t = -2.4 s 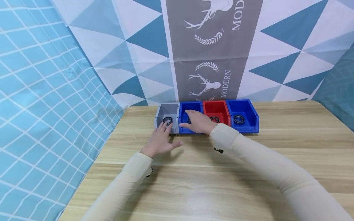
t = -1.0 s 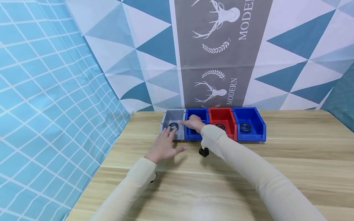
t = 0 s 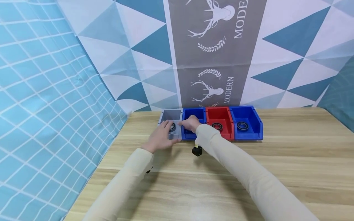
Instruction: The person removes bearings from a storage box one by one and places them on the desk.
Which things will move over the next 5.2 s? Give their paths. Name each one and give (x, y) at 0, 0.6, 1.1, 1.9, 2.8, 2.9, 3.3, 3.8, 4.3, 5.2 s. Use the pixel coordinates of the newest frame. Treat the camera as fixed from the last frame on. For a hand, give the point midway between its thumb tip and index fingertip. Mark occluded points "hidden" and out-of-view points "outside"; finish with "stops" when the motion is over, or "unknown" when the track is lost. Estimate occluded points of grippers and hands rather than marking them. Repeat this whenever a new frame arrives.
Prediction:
left hand: (173, 130) (169, 121) (170, 118) (172, 122) (172, 124) (172, 125) (172, 127) (170, 127) (169, 129) (171, 131)

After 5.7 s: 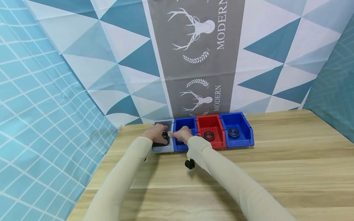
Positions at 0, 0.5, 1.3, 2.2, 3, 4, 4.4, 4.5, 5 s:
black and silver ball bearing: (164, 136) (164, 136) (163, 138) (161, 143) (161, 149) (160, 157) (162, 160) (162, 161) (162, 165)
left hand: (163, 139) (164, 139) (163, 141) (161, 147) (162, 152) (160, 160) (162, 165) (162, 166) (162, 170)

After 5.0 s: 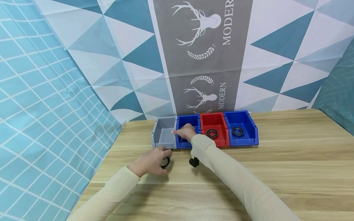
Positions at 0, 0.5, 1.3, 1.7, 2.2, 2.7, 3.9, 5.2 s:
black and silver ball bearing: (164, 162) (166, 169) (166, 173) (166, 175) (165, 175) stops
left hand: (165, 167) (166, 173) (165, 178) (165, 180) (164, 180) (164, 179) (167, 143) (172, 135)
right hand: (173, 132) (174, 132) (174, 132) (174, 132) (174, 132) (174, 132) (173, 133) (182, 132)

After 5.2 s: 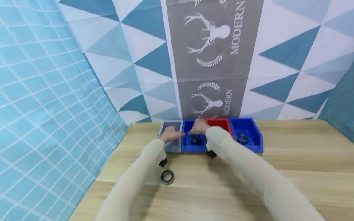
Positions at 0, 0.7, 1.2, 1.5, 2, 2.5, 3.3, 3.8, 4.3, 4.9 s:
black and silver ball bearing: (195, 139) (195, 139) (195, 139) (195, 139) (195, 139) (195, 139) (193, 140) (192, 139) (190, 135) (188, 135)

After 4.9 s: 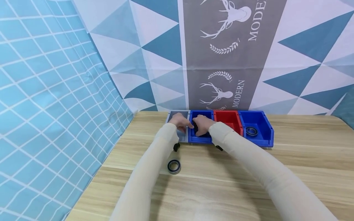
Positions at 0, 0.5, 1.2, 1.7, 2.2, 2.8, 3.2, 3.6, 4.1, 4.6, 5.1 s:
black and silver ball bearing: (197, 127) (198, 126) (199, 125) (201, 125) (201, 128) (200, 131) (201, 134) (201, 137) (198, 142) (198, 145) (198, 150)
right hand: (192, 130) (193, 130) (194, 130) (196, 131) (195, 133) (195, 137) (195, 140) (196, 143) (194, 148) (193, 151) (192, 155)

